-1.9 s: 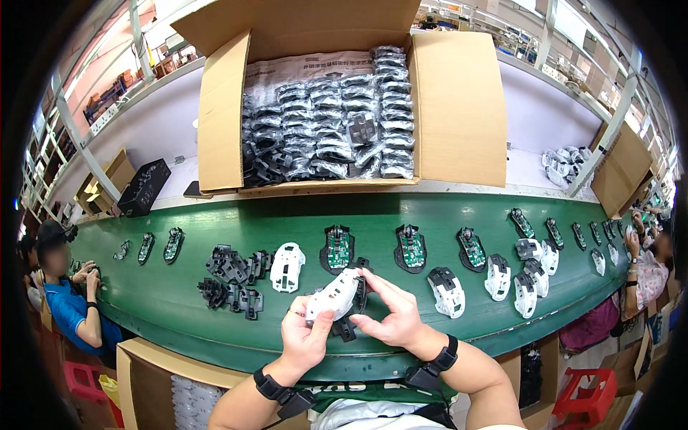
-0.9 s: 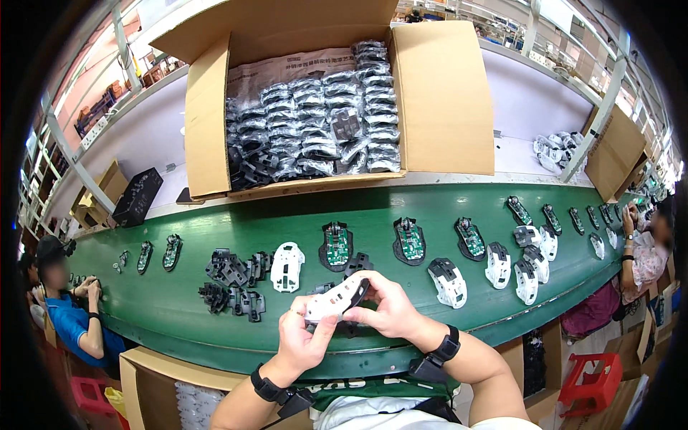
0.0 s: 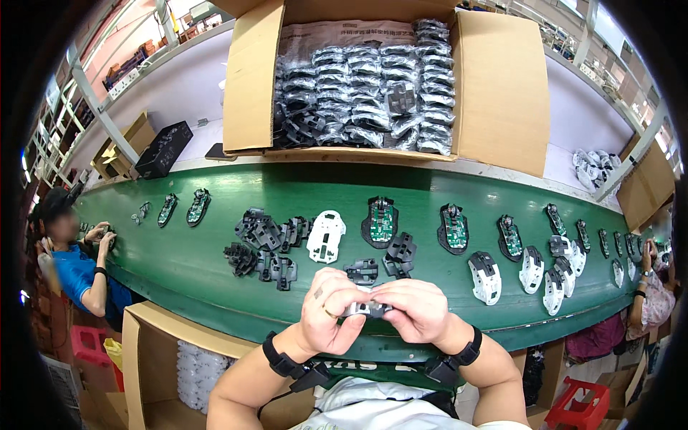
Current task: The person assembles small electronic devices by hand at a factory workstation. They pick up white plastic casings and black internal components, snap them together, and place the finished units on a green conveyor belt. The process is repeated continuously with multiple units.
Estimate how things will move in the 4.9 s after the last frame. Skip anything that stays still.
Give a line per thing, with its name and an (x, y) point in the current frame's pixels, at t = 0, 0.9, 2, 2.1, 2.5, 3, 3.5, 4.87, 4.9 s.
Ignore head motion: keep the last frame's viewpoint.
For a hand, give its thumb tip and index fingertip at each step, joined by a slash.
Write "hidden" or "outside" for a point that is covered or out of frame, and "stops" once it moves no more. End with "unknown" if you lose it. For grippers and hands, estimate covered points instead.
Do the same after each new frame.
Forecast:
white mouse casing: (360, 305) (467, 280) stops
black mouse button plate: (375, 310) (462, 263) stops
white mouse casing: (326, 236) (334, 236) (280, 247) (281, 250) (288, 243) (340, 267) (352, 274) (343, 280) (344, 281)
black mouse button plate: hidden hidden hidden hidden (316, 283) (386, 262) (373, 270) (362, 280) (363, 281)
left hand: (363, 314)/(363, 288) (323, 255)/(315, 218) (266, 241)/(258, 215) (258, 238)/(266, 210) (281, 239)/(279, 215) (328, 254)/(350, 262) (348, 270)/(356, 286) (351, 266)/(349, 279) (352, 267)/(351, 278)
right hand: (387, 305)/(382, 292) (403, 278)/(393, 250) (332, 303)/(323, 276) (334, 305)/(330, 278) (313, 297)/(318, 269) (380, 286)/(386, 248) (366, 295)/(373, 256) (367, 288)/(362, 280) (368, 287)/(364, 280)

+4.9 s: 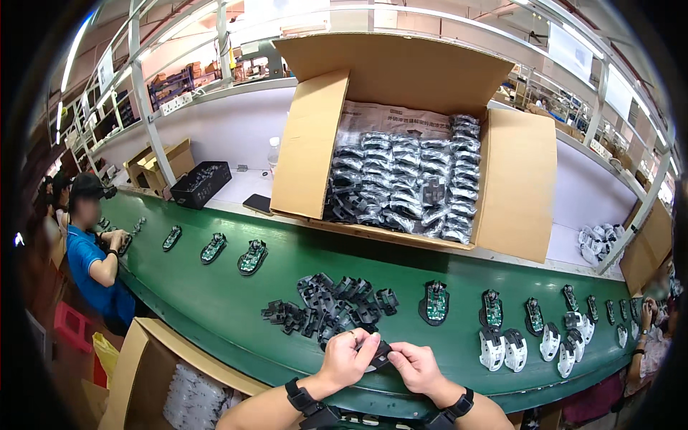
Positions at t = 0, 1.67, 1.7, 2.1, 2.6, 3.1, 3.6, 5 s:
white mouse casing: (365, 350) hidden hidden (490, 340) stops
black mouse button plate: (381, 354) hidden hidden (487, 325) stops
stack of white mouse casings: hidden (202, 429) (202, 429) (199, 424) (201, 427) (182, 396) (181, 280) (192, 290)
left hand: (376, 337)/(372, 348) (206, 416)/(196, 428) (205, 417)/(196, 429) (205, 410)/outside (207, 419)/(191, 428) (202, 408)/(175, 405) (195, 279)/(169, 259) (233, 380)/(229, 380)
right hand: (387, 358)/(384, 351) (420, 342)/(417, 327) (419, 342)/(417, 328) (410, 350)/(413, 334) (406, 351)/(409, 336) (410, 347)/(411, 334) (415, 338)/(417, 328) (426, 332)/(427, 332)

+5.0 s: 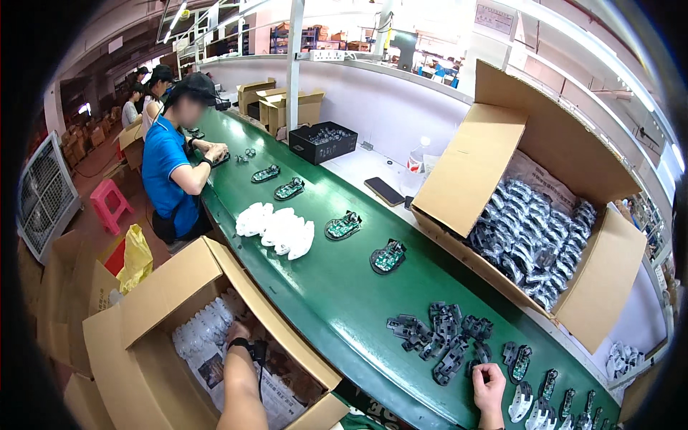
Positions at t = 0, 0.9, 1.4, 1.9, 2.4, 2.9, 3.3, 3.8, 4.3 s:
pile of black button plates: (441, 336) (441, 336) (441, 336) (441, 336) (441, 336) (435, 336) (395, 288) (426, 306) (426, 306)
stack of white mouse casings: (237, 320) (237, 315) (315, 240) (320, 240) (333, 251) stops
white mouse casing: hidden hidden hidden (346, 245) (445, 317) (418, 334) (427, 315) (442, 343) (419, 312)
left hand: (236, 327)/(231, 325) (270, 339)/(254, 316) (341, 240)/(316, 230) (346, 256)/(326, 234) (449, 334)/(448, 292) (414, 345)/(419, 318) (428, 328)/(434, 297) (437, 355)/(432, 352) (414, 315)/(417, 311)
right hand: (472, 367)/(473, 368) (472, 364)/(472, 365) (468, 360)/(469, 361) (466, 350)/(478, 338) (476, 348)/(494, 336) (416, 369)/(443, 333) (374, 328)/(387, 298) (430, 347)/(441, 330) (483, 324)/(474, 324)

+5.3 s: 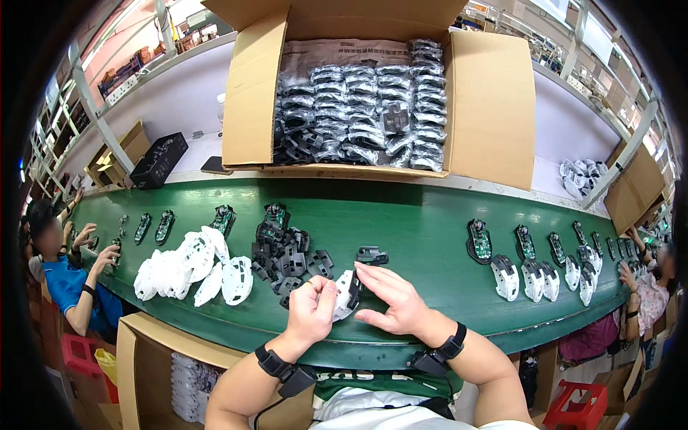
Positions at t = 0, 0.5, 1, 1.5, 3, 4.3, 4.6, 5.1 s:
white mouse casing: (343, 296) (356, 295) (346, 317) (437, 287) (473, 292) stops
black mouse button plate: (354, 290) (373, 295) (360, 317) (426, 273) (466, 275) stops
white mouse casing: (237, 279) (237, 279) (237, 279) (237, 279) (348, 292) (398, 276) (439, 275) (439, 275)
black mouse button plate: (372, 256) (372, 256) (372, 256) (372, 256) (368, 290) (398, 261) (440, 260) (440, 260)
white mouse casing: hidden hidden hidden hidden hidden (236, 245) (235, 241) (249, 237)
left hand: (332, 285)/(335, 295) (366, 294)/(345, 304) (352, 319)/(349, 297) (301, 269)/(289, 253) (333, 283)/(339, 284) (309, 265)/(304, 245) (258, 256)/(248, 238) (249, 253)/(238, 231)
right hand: (357, 314)/(360, 270) (356, 313)/(361, 290) (359, 325)/(353, 304) (426, 258)/(427, 255) (360, 319)/(365, 272) (412, 256)/(409, 252) (385, 278)/(381, 255) (353, 290)/(350, 260)

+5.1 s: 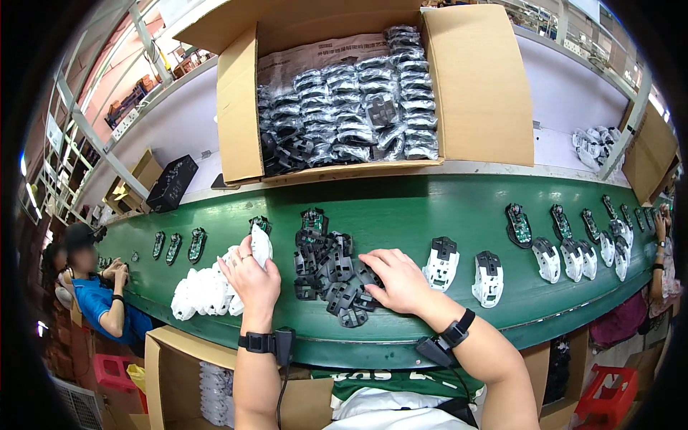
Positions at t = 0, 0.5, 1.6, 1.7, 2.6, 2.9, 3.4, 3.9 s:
white mouse casing: (260, 246) (266, 254) (285, 255) (282, 258) (306, 256) (303, 263) (316, 273) (329, 283)
black mouse button plate: (367, 272) (392, 268) hidden hidden (407, 268) (403, 268) (396, 268) (388, 267)
left hand: (265, 260)/(251, 241) (266, 256)/(256, 239) (290, 257)/(273, 241) (290, 264)/(275, 240) (330, 260)/(300, 239) (317, 273)/(285, 248) (327, 287)/(305, 247) (303, 283)/(320, 254)
right hand: (370, 289)/(364, 258) (386, 288)/(390, 254) (374, 280)/(385, 260) (372, 281)/(383, 262) (403, 277)/(411, 251) (385, 281)/(384, 258) (362, 287)/(369, 265) (380, 290)/(386, 248)

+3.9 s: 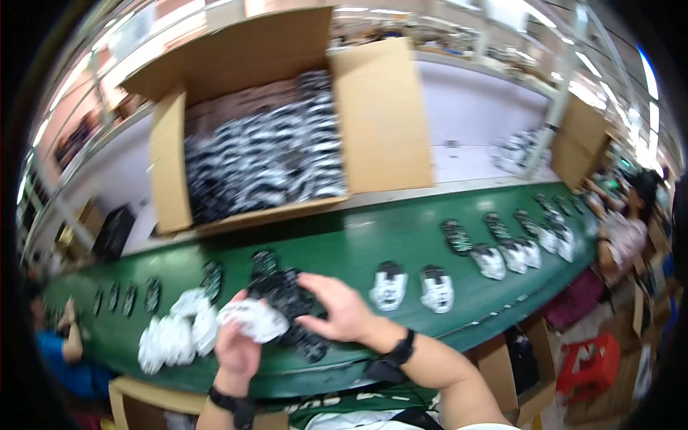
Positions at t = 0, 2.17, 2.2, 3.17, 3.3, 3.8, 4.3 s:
pile of black button plates: (287, 306) (287, 306) (287, 306) (287, 306) (287, 306) (296, 317) (285, 321)
stack of white mouse casings: (167, 342) (167, 342) (167, 342) (167, 342) (167, 342) (167, 342) (156, 357)
white mouse casing: (254, 320) (287, 352) (285, 353) (288, 336) (353, 267) (383, 270) (383, 270)
black mouse button plate: (305, 298) (303, 345) (302, 345) (306, 334) (354, 251) (378, 255) (378, 255)
white mouse casing: (205, 329) (205, 329) (205, 329) (205, 329) (211, 328) (234, 323) (204, 329)
left hand: (231, 324)/(242, 294) (293, 363)/(276, 312) (293, 363)/(276, 312) (283, 350)/(267, 322) (267, 331)/(243, 303) (244, 338)/(219, 310) (206, 343)/(191, 317)
right hand: (302, 320)/(301, 281) (298, 372)/(284, 334) (297, 371)/(285, 334) (304, 338)/(301, 325) (360, 255)/(358, 247) (343, 358)/(342, 300) (290, 377)/(281, 328)

